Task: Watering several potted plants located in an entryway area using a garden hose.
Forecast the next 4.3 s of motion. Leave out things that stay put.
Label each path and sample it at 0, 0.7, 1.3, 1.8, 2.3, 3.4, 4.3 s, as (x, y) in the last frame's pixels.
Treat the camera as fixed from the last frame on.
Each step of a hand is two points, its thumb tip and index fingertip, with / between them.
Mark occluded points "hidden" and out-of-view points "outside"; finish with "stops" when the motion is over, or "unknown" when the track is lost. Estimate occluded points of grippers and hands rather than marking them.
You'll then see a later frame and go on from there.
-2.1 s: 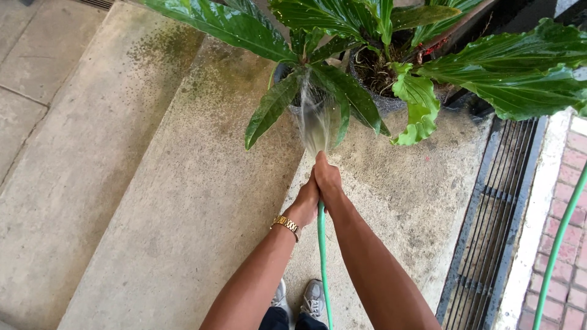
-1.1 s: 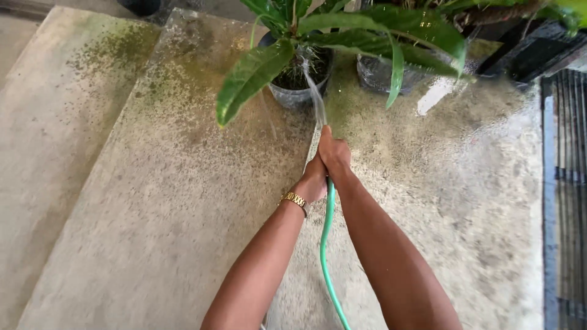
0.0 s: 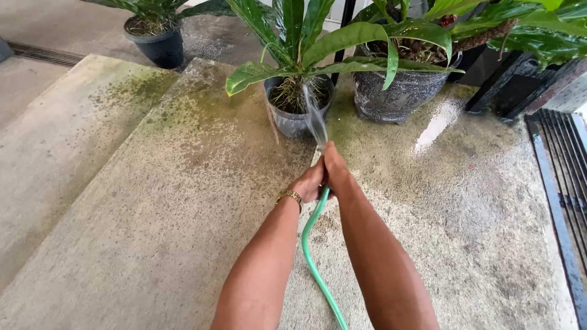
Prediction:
green garden hose: (305, 250) (318, 253) (325, 248) (316, 251) (308, 252) stops
left hand: (323, 151)/(333, 179) (342, 144)/(349, 168) (319, 136)/(342, 158) (318, 138)/(337, 164) (321, 146)/(330, 175) stops
right hand: (329, 143)/(322, 161) (355, 133)/(342, 150) (320, 128)/(320, 145) (323, 134)/(318, 150) (327, 140)/(314, 155) stops

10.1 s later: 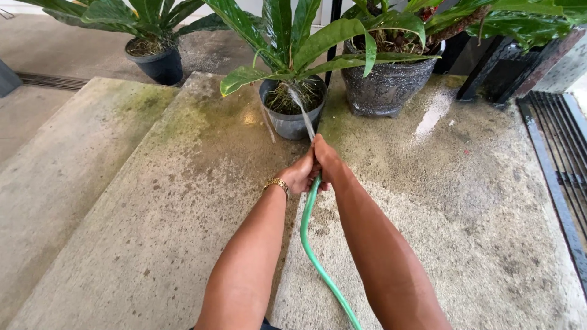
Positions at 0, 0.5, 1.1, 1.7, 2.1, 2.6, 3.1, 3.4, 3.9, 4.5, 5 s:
left hand: (313, 140)/(326, 175) (313, 143)/(326, 176) (313, 143)/(324, 176) (319, 148)/(330, 179) (322, 145)/(327, 179) (316, 140)/(327, 174) (297, 137)/(320, 170) (287, 138)/(313, 172) (307, 156)/(314, 176) (297, 136)/(319, 169) (303, 130)/(322, 151)
right hand: (316, 136)/(306, 155) (317, 138)/(308, 157) (317, 139)/(318, 160) (321, 142)/(313, 160) (328, 141)/(317, 160) (321, 135)/(311, 153) (302, 129)/(297, 150) (291, 129)/(287, 152) (295, 145)/(293, 164) (303, 129)/(295, 147) (310, 123)/(302, 138)

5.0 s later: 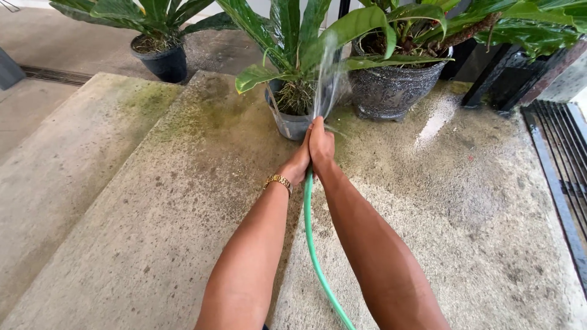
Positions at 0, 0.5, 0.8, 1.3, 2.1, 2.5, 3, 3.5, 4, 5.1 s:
green garden hose: (310, 244) (313, 243) (316, 241) (320, 243) (311, 246) (312, 249) (317, 242) (321, 229) (307, 225) (219, 186)
left hand: (310, 127)/(328, 149) (309, 127)/(326, 152) (308, 127)/(326, 153) (306, 132)/(330, 158) (316, 127)/(326, 160) (320, 126)/(320, 159) (318, 117)/(330, 145) (288, 104)/(312, 131) (296, 94)/(311, 128) (235, 79)/(232, 120)
right hand: (316, 121)/(308, 136) (316, 116)/(311, 133) (309, 126)/(303, 141) (309, 126)/(309, 144) (326, 123)/(318, 140) (330, 121)/(323, 137) (326, 111)/(314, 129) (293, 96)/(288, 118) (303, 87)/(297, 103) (271, 95)/(267, 124)

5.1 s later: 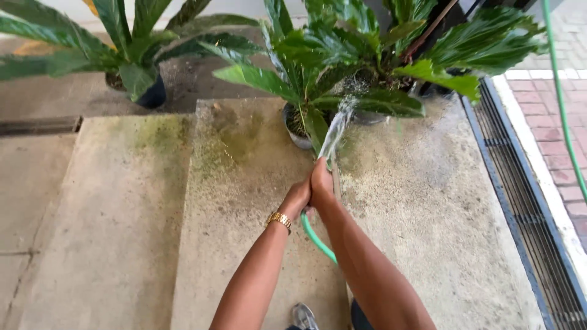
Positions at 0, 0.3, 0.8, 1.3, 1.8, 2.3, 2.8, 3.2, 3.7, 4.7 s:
green garden hose: (316, 241) (281, 236) (240, 182) (140, 105) (91, 104) (227, 176) (254, 161) (267, 174) (269, 153) (273, 150)
left hand: (312, 165)/(314, 194) (282, 152)/(283, 182) (236, 100)/(235, 133) (128, 1)/(140, 39) outside (238, 87)/(253, 108) (296, 72)/(290, 100) (302, 90)/(302, 117) (301, 75)/(308, 101) (286, 73)/(289, 97)
right hand: (323, 157)/(315, 173) (296, 144)/(281, 159) (252, 101)/(242, 116) outside/(138, 19) outside (260, 95)/(260, 115) (315, 79)/(301, 91) (317, 98)/(307, 109) (315, 80)/(306, 94) (303, 92)/(305, 108)

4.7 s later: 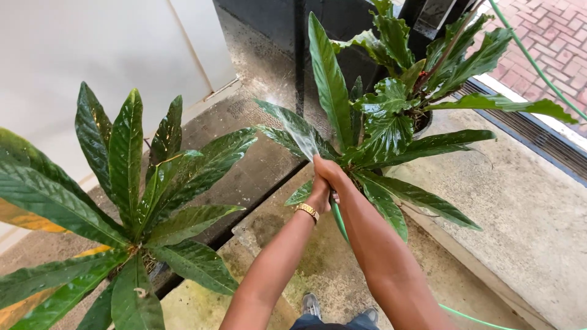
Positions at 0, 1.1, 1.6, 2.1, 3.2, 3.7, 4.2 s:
green garden hose: (342, 229) (353, 253) (373, 246) (371, 266) (382, 258) (398, 260) (390, 263)
left hand: (317, 158)/(335, 179) (354, 180)/(354, 200) (380, 163)/(381, 186) (390, 178)/(392, 201) (406, 166)/(404, 191) (421, 168)/(424, 196) (429, 180)/(432, 199)
right hand: (315, 155)/(320, 165) (366, 168)/(355, 182) (388, 152)/(379, 168) (390, 167)/(387, 185) (417, 155)/(405, 171) (423, 160)/(418, 170) (442, 170)/(425, 189)

